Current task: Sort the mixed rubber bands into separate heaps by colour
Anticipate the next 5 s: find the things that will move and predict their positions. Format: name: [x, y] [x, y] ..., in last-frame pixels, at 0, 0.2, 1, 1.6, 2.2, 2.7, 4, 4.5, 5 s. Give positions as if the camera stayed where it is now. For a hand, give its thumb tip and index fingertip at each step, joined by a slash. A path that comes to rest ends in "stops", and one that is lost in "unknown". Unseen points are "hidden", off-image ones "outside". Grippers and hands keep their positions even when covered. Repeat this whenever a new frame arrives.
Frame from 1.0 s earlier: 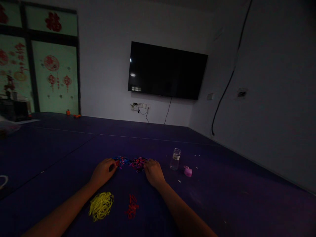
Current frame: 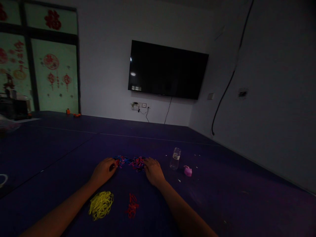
red rubber band: hidden hidden hidden [150, 158] [137, 191] hidden hidden hidden hidden
right hand: [145, 168]/[142, 162] [145, 164]/[141, 160] [144, 162]/[141, 161] [153, 154]/[148, 160] [131, 185]/[135, 195] [135, 156]/[133, 165] [134, 168]/[131, 171] [136, 164]/[133, 161] [134, 168]/[130, 169]

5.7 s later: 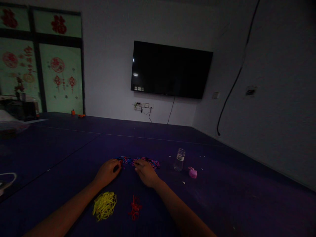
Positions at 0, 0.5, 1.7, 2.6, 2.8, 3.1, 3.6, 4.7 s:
red rubber band: hidden hidden hidden [139, 178] [135, 195] hidden hidden hidden
right hand: [136, 169]/[131, 166] [137, 169]/[133, 170] [139, 170]/[138, 172] [137, 174]/[137, 179] [137, 195]/[138, 197] [136, 171]/[136, 177] [142, 171]/[140, 170] [154, 162]/[149, 161]

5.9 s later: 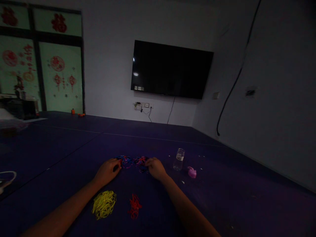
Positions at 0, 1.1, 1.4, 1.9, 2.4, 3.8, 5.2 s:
red rubber band: hidden hidden hidden [142, 161] [138, 176] hidden hidden
right hand: [150, 167]/[143, 168] [146, 169]/[139, 168] [146, 168]/[139, 168] [146, 164]/[139, 164] [144, 173]/[138, 178] [134, 188]/[129, 195] [145, 169]/[139, 168]

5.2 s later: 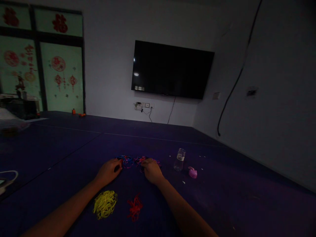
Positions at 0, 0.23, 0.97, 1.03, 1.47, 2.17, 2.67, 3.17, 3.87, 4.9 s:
red rubber band: [142, 160] [143, 159] [138, 196] stops
right hand: [146, 169]/[139, 168] [147, 163]/[141, 163] [138, 171]/[132, 172] [143, 164]/[137, 163] [155, 163]/[150, 165] [155, 163]/[149, 163] [153, 161]/[148, 161] [150, 168]/[143, 169] [155, 164]/[150, 166] [152, 160]/[151, 160]

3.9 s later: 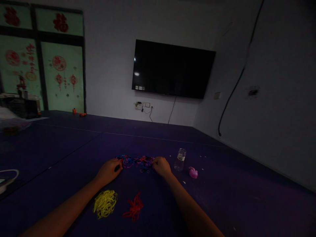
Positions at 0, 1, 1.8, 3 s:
right hand: [155, 164]/[151, 166] [152, 160]/[151, 160] [153, 153]/[150, 155] [152, 155]/[150, 160]

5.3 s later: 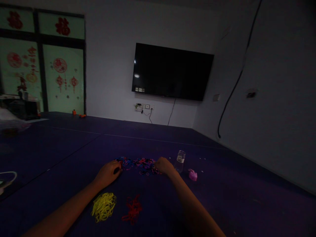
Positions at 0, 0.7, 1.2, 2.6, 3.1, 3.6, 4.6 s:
right hand: [154, 164]/[156, 168] [157, 165]/[155, 165] [159, 162]/[154, 160] [157, 165]/[152, 165] [153, 164]/[150, 164] [153, 165]/[150, 165] [146, 167]/[146, 170]

